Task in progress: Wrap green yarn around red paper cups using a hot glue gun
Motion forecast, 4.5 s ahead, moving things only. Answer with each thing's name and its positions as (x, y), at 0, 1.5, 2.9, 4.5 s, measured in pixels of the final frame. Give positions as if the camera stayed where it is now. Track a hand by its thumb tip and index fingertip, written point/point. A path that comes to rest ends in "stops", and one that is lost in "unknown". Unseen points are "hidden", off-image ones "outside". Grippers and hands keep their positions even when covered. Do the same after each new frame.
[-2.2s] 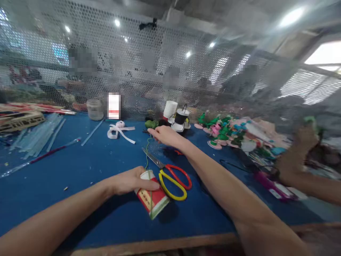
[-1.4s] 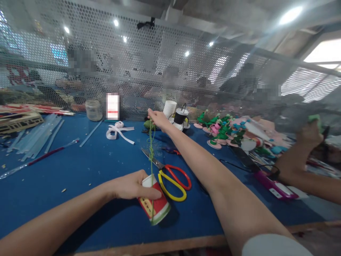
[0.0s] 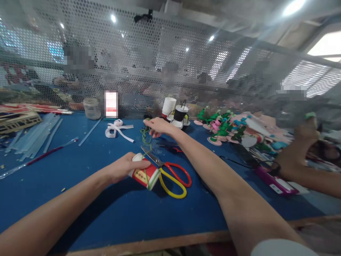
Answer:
red paper cup: (144, 172) (135, 162) stops
blue hot glue gun: (172, 148) (171, 162) (167, 167) (167, 161)
left hand: (154, 164)/(150, 170) (142, 149)/(138, 158) (143, 149)/(138, 156) (143, 152)/(138, 158)
right hand: (142, 119)/(146, 127) (164, 170)/(167, 174) (167, 172)/(167, 177) (166, 168)/(161, 166)

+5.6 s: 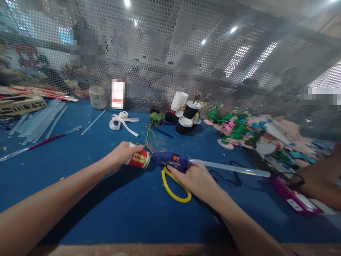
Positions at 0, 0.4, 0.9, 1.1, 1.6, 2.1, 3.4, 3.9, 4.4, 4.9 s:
blue hot glue gun: (173, 160) (174, 161) (174, 167) (174, 167) (172, 169) (173, 159) (171, 157) (173, 159) (173, 160) (177, 157)
right hand: (171, 168)/(165, 165) (172, 169)/(165, 165) (175, 169)/(168, 171) (172, 170)/(172, 175) (173, 172)/(170, 176) (170, 164)/(166, 163) (170, 162)/(167, 163) (171, 162)/(168, 163) (172, 166)/(166, 165) (173, 165)/(174, 167)

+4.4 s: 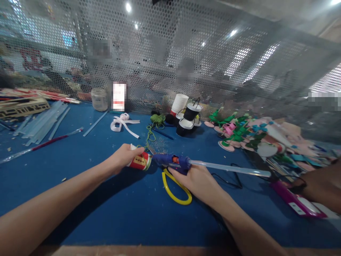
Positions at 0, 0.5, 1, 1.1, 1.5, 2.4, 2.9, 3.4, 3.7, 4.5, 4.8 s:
red paper cup: (139, 160) (139, 159) (140, 148) (140, 148) (147, 155) (148, 161) (151, 160) stops
blue hot glue gun: (174, 161) (178, 159) (182, 142) (178, 144) hidden hidden hidden hidden hidden hidden hidden
left hand: (148, 149)/(143, 156) (147, 148)/(144, 156) (144, 137)/(143, 144) (144, 138)/(143, 144) (153, 153)/(146, 160) (158, 151)/(154, 159) (157, 154)/(155, 160) (160, 156)/(156, 161) (160, 156)/(157, 158) (158, 157)/(157, 160) (160, 160)/(158, 161)
right hand: (173, 168)/(166, 166) (173, 166)/(175, 169) (180, 143)/(187, 152) (178, 146)/(185, 152) (156, 145)/(159, 151) (166, 140)/(163, 138) (163, 143)/(161, 141) (161, 145)/(159, 144) (160, 146)/(159, 145) (167, 142)/(164, 140) (165, 145)/(161, 144)

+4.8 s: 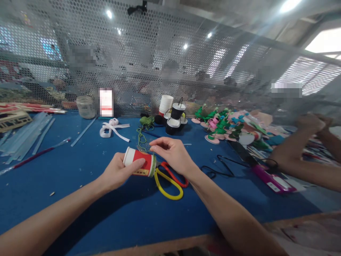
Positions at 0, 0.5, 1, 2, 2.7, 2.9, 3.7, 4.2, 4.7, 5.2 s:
red paper cup: (141, 162) (140, 163) (141, 163) (136, 156) (134, 160) (135, 158) (135, 160) (132, 159) (129, 162) (128, 162)
blue hot glue gun: hidden hidden hidden hidden (171, 149) (171, 149) (171, 149) (169, 149) (167, 154) (164, 167)
left hand: (148, 162)/(147, 163) (148, 163)/(147, 165) (148, 163)/(148, 164) (143, 156)/(145, 156) (140, 145)/(142, 154) (143, 150)/(140, 154) (145, 156)/(140, 158) (141, 156)/(133, 159) (137, 156)/(130, 159) (138, 155)/(132, 159)
right hand: (152, 147)/(149, 146) (149, 151)/(147, 151) (151, 148)/(148, 147) (151, 145)/(154, 157) (146, 164)/(153, 166) (151, 154)/(153, 156) (167, 140)/(160, 138) (174, 156)/(175, 156) (162, 162)/(161, 164) (161, 171)/(161, 175)

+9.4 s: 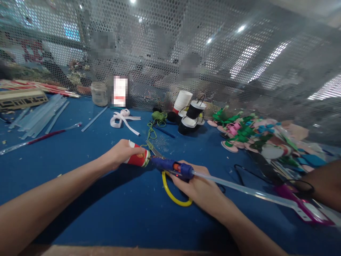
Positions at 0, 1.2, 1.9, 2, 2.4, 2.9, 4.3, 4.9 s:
red paper cup: (137, 156) (137, 156) (137, 155) (137, 155) (138, 155) (138, 155) (138, 138) (141, 144)
blue hot glue gun: (174, 168) (173, 161) (173, 159) (174, 160) (174, 162) (174, 159) (192, 135) (175, 143)
left hand: (148, 150)/(140, 153) (148, 150)/(141, 154) (148, 151)/(139, 154) (148, 151)/(140, 154) (148, 151)/(140, 153) (148, 151)/(141, 154) (147, 133)/(144, 136) (149, 141)/(143, 145)
right hand: (173, 173)/(173, 177) (172, 167)/(168, 168) (172, 164)/(171, 167) (172, 165)/(170, 167) (173, 167)/(169, 168) (171, 163)/(169, 167) (187, 137)/(187, 147) (176, 136)/(178, 146)

